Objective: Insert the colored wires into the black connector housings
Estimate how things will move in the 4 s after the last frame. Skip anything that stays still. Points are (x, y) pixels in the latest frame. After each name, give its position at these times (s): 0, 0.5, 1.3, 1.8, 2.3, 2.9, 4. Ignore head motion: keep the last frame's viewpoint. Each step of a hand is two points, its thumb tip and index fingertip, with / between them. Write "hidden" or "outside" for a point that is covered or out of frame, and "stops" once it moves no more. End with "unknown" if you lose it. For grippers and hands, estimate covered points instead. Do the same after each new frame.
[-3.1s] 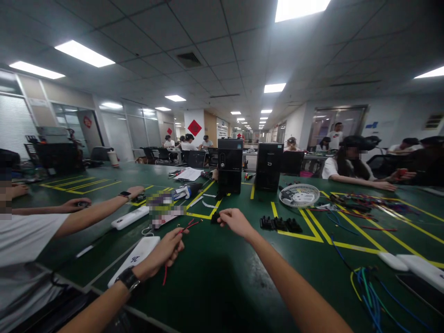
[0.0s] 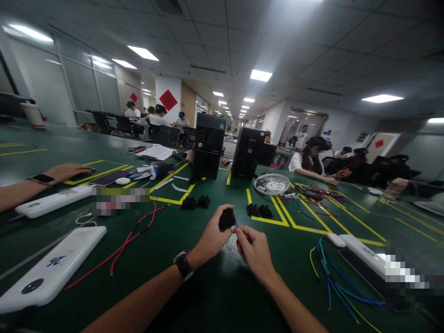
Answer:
black connector housing: (227, 219) (226, 219) (228, 219) (229, 221) (227, 222) (225, 222) (221, 226)
blue wire: (237, 227) (236, 228) (239, 230) (238, 230) (235, 230) (231, 232) (225, 234)
left hand: (232, 229)/(233, 208) (233, 221)/(234, 210) (232, 222)/(234, 209) (235, 222)/(235, 210) (234, 221)/(234, 215) (232, 219)/(234, 215) (222, 212)/(227, 220)
right hand: (237, 229)/(232, 237) (238, 232)/(231, 238) (239, 235)/(232, 231) (239, 235)/(232, 235) (235, 237)/(230, 241) (232, 233)/(228, 249) (228, 234)/(227, 251)

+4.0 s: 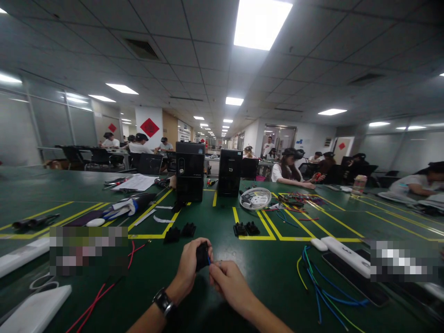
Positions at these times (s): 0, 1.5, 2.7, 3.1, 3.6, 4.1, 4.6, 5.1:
black connector housing: (202, 255) (205, 252) (204, 252) (193, 244) (209, 235) stops
blue wire: (210, 262) (215, 258) (215, 257) (211, 258) (217, 250) (229, 237) (156, 321) (144, 309)
left hand: (204, 238)/(211, 246) (203, 239)/(211, 245) (204, 240)/(211, 243) (190, 232)/(197, 230) (212, 219)/(213, 230) (218, 211)/(218, 219) (181, 268)/(188, 258) unknown
right hand: (212, 262)/(213, 281) (215, 257)/(214, 278) (217, 255)/(214, 276) (214, 260)/(211, 281) (216, 259)/(212, 266) (226, 247)/(221, 247) (210, 254)/(204, 257) (254, 289)/(247, 288)

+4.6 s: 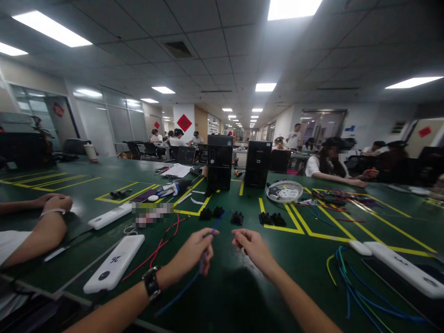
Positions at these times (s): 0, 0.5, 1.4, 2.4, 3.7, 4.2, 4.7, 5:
black connector housing: (266, 218) (266, 218) (266, 218) (268, 231) (255, 233) (254, 234) (257, 234) (253, 232)
blue wire: (200, 268) (189, 260) (174, 250) stops
blue wire: hidden hidden hidden hidden (264, 235) (262, 240) (269, 244) (265, 250)
right hand: (239, 233)/(233, 235) (279, 271)/(272, 269) (383, 274)/(383, 267) (388, 273)/(389, 262) (266, 235)/(267, 244) (263, 237)/(266, 246) (264, 242)/(263, 242) (263, 238)/(259, 234)

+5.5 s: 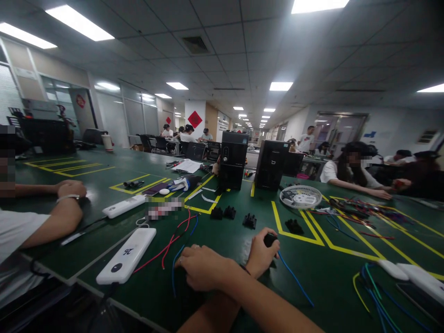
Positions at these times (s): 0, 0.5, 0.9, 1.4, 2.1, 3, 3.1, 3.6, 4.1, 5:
black connector housing: (271, 240) (266, 236) (262, 233) (264, 236) (265, 232) (264, 243) (262, 245) (266, 243) (267, 238) (265, 239)
blue wire: (294, 277) (279, 260) (269, 247) (270, 247) (271, 244) (271, 247) (269, 247) (273, 247) (274, 241) (271, 244)
left hand: (278, 242)/(278, 237) (272, 233)/(270, 232) (271, 232)/(269, 231) (274, 235)/(273, 232) (271, 229)/(262, 215) (264, 229)/(268, 233) (262, 228)/(267, 232) (264, 226)/(270, 232) (264, 223)/(271, 229) (263, 222)/(269, 228)
right hand: (189, 274)/(178, 269) (246, 236)/(237, 229) (270, 245)/(268, 260) (269, 245)/(266, 258) (273, 244)/(267, 252) (274, 248)/(271, 259) (271, 250)/(269, 259) (273, 250)/(271, 257) (275, 246)/(271, 257) (273, 246)/(269, 255)

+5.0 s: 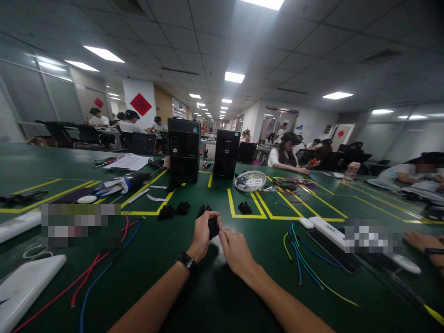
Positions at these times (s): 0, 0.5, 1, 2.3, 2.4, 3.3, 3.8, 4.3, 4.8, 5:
black connector housing: (213, 227) (213, 227) (212, 226) (210, 230) (212, 230) (217, 213) (208, 208) stops
blue wire: (221, 229) (222, 229) (222, 230) (233, 217) (231, 220) (231, 216) (229, 223) (162, 231) (136, 226) (123, 243)
left hand: (212, 211)/(219, 215) (212, 210)/(219, 214) (211, 209)/(219, 216) (208, 209)/(215, 220) (211, 208)/(216, 219) (216, 217)/(219, 212) (220, 218)/(222, 209) (163, 239)/(165, 243) (149, 243)/(147, 235) (218, 229)/(216, 210)
right hand: (222, 232)/(219, 240) (221, 232)/(219, 242) (220, 232)/(219, 242) (230, 223)/(229, 234) (230, 222)/(229, 233) (237, 220)/(234, 228) (232, 220)/(226, 228) (231, 232)/(226, 237) (304, 237)/(302, 237) (306, 240)/(302, 240)

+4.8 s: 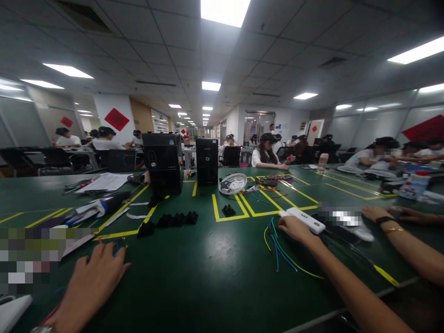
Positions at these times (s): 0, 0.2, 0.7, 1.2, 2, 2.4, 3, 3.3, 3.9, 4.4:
black connector housing: (228, 211) (228, 211) (230, 209) (196, 233) (190, 233) (188, 232) (183, 230) (183, 229) (184, 232) (184, 233)
blue wire: (117, 248) (102, 269) stops
blue wire: hidden hidden (271, 237) (221, 240) (198, 231) (198, 235) (193, 237) (191, 238) stops
left hand: (128, 261)/(126, 254) (199, 234)/(197, 217) (233, 214)/(230, 208) (206, 241)/(198, 223) (193, 232)/(192, 224) (193, 230)/(194, 221) (189, 229)/(182, 214) (189, 231)/(185, 219) (190, 232)/(188, 224) (190, 231)/(188, 225)
right hand: (281, 227)/(280, 228) (282, 230)/(280, 230) (272, 232)/(269, 235) (207, 220)/(209, 222) (196, 231)/(201, 233) (193, 232)/(201, 236) (190, 238)/(195, 240) (189, 238)/(195, 241) (189, 239)/(194, 243) (187, 241)/(194, 244)

